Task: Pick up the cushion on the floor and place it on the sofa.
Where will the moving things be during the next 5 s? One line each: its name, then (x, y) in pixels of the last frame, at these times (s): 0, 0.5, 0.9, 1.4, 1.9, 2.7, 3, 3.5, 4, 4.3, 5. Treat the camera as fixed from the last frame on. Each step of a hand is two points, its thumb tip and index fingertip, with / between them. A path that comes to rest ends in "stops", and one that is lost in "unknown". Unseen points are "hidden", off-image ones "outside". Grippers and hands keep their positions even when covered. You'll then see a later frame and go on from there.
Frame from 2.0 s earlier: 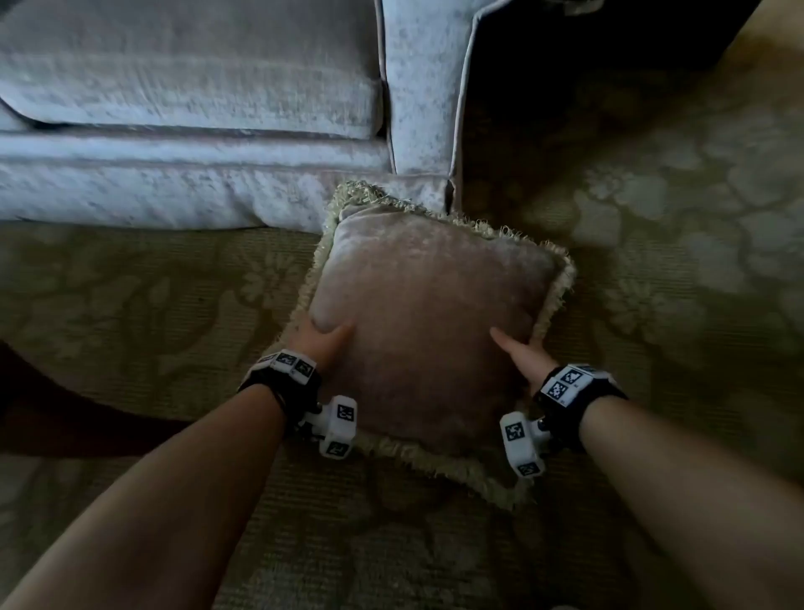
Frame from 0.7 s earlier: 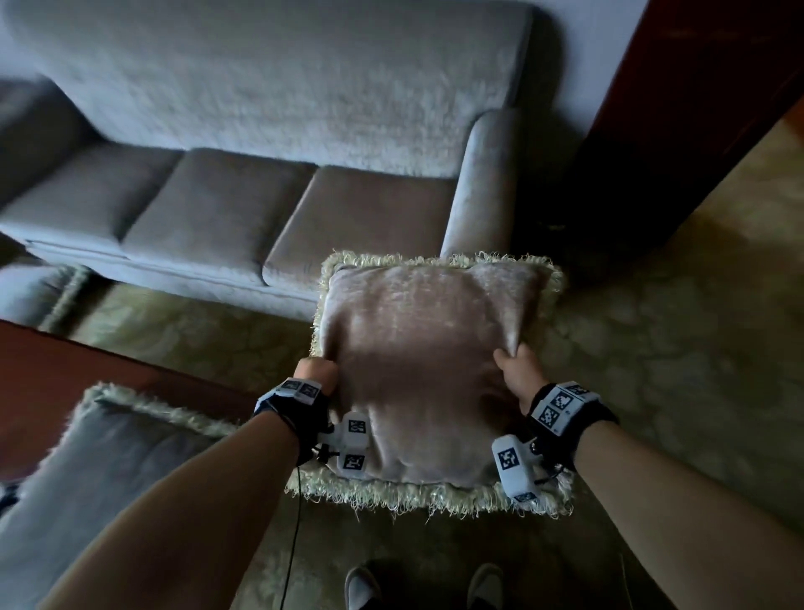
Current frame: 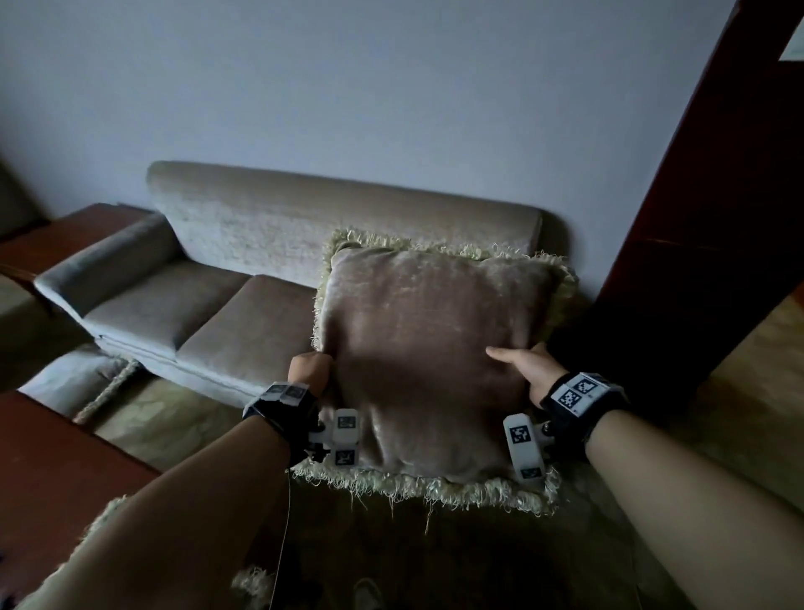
fringed velvet cushion: (433, 365) (416, 309) (426, 281) (420, 272) (428, 280) (425, 271) (427, 272) (430, 276) (425, 284) stops
left hand: (330, 360)/(332, 363) (340, 290)/(339, 295) (365, 276)/(364, 283) (367, 268)/(368, 272) (381, 291)/(380, 295) (409, 267)/(417, 256) (410, 267)/(419, 254) (396, 264)/(410, 253) (374, 302)/(384, 281) (370, 316)/(372, 313) (365, 275)/(361, 276)
right hand: (483, 349)/(517, 344) (452, 307)/(468, 304) (462, 286)/(472, 277) (448, 290)/(456, 286) (449, 295)/(466, 290) (423, 289)/(413, 277) (418, 309)/(409, 298) (391, 312)/(384, 310) (436, 325)/(435, 306) (439, 338)/(450, 326) (411, 266)/(419, 257)

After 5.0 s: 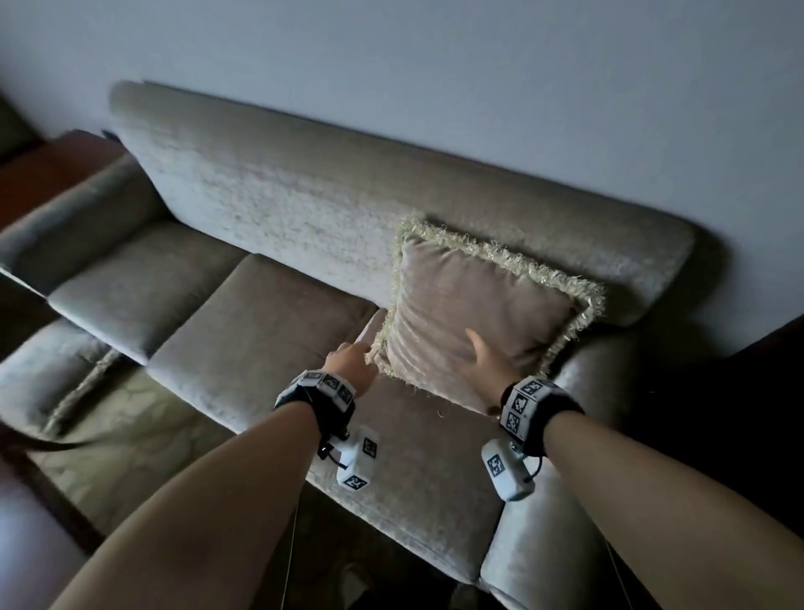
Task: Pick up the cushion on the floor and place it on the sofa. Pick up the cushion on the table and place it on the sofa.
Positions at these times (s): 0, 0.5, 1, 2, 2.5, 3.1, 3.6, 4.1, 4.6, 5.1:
fringed velvet cushion: hidden hidden outside outside outside outside outside outside outside (11, 545)
left hand: (373, 362)/(369, 350) (300, 437)/(304, 428) outside outside outside outside outside outside outside outside
right hand: (455, 358)/(470, 328) (400, 437)/(420, 383) outside outside outside outside outside outside outside (132, 453)/(244, 405)

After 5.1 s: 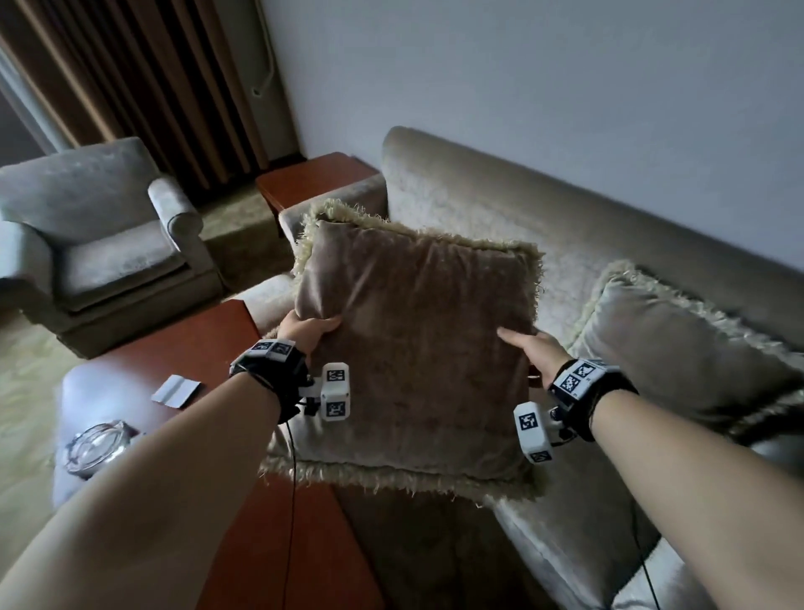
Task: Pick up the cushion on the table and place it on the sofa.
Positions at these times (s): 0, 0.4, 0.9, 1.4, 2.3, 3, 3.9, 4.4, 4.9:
fringed velvet cushion: (412, 352) (482, 290) (469, 232) (468, 229) (485, 244) (485, 234) (485, 246) (483, 245) (476, 226)
left hand: (344, 317)/(328, 312) (426, 262)/(403, 253) (428, 215)/(418, 215) (423, 229)/(424, 225) (451, 243)/(452, 240) (468, 233)/(476, 218) (440, 280)/(443, 261) (438, 282)/(452, 263) (419, 267)/(422, 270)
right hand: (492, 326)/(522, 337) (556, 302)/(572, 312) (516, 246)/(532, 252) (491, 258)/(506, 254) (498, 272)/(527, 277) (499, 257)/(519, 246) (475, 305)/(502, 300) (472, 308)/(496, 295) (456, 279)/(473, 276)

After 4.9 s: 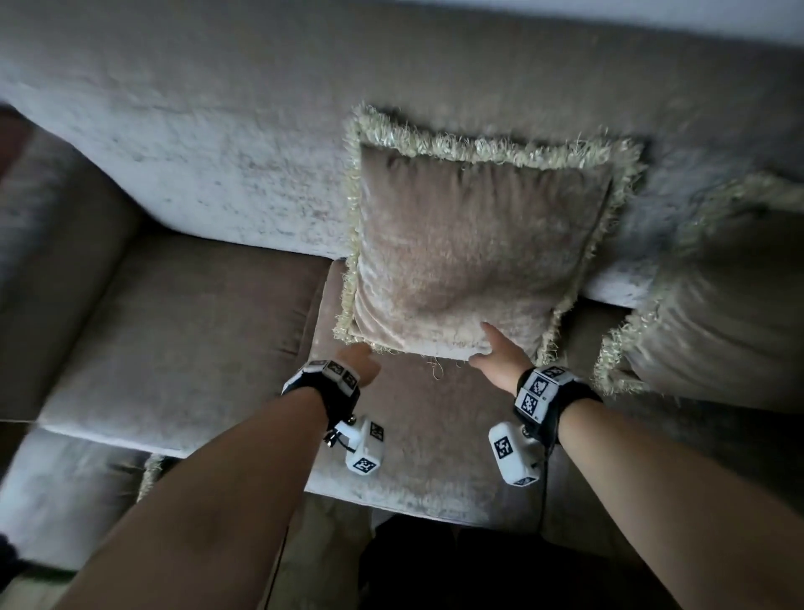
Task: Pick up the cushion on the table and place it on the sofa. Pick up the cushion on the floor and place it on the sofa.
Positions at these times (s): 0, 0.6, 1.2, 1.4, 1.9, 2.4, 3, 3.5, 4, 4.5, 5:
fringed velvet cushion: (73, 497) (73, 497) (73, 497) (73, 497) (73, 497) (73, 497) (73, 497) (73, 497) (44, 497) outside outside
left hand: (372, 361)/(370, 351) (138, 373)/(130, 366) outside outside outside outside outside (33, 533)/(44, 544) (10, 526)/(26, 544) outside outside
right hand: (474, 356)/(485, 320) (282, 322)/(297, 263) outside outside outside outside outside/(12, 437) (66, 448)/(88, 424) (46, 457)/(82, 433) (22, 465)/(40, 463) outside

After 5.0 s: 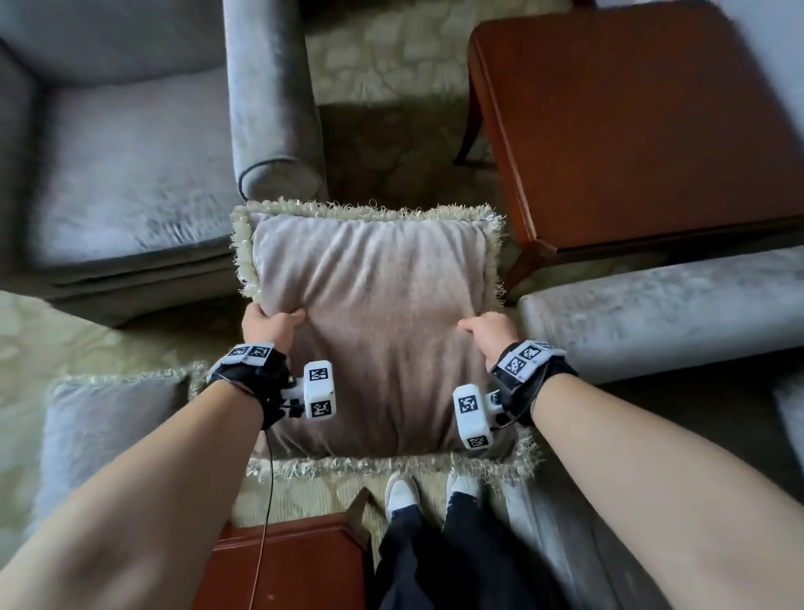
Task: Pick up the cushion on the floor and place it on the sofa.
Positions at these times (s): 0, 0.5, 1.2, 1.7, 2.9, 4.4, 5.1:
fringed velvet cushion: (379, 333) (488, 297) outside outside outside outside outside
left hand: (306, 312)/(284, 308) (370, 211)/(341, 181) outside outside outside outside (749, 462)/(755, 419)
right hand: (455, 324)/(463, 332) (640, 313)/(639, 298) unknown

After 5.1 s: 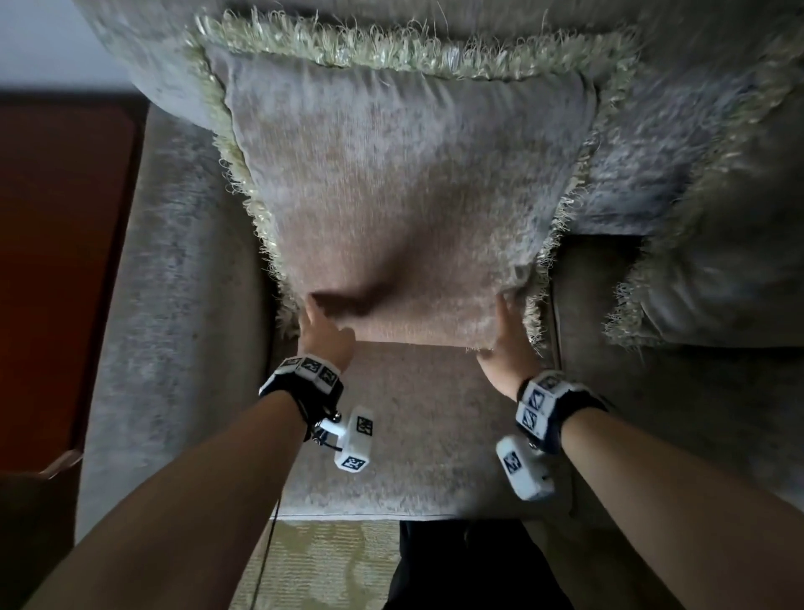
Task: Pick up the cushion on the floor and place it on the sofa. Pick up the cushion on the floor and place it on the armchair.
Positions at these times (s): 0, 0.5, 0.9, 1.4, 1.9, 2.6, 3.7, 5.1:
left hand: (344, 334)/(311, 301) (361, 345)/(345, 326) (352, 367)/(348, 355) (240, 372)/(217, 354) unknown
right hand: (479, 351)/(497, 294) (460, 372)/(460, 319) (458, 373)/(467, 328) (357, 335)/(369, 259) unknown

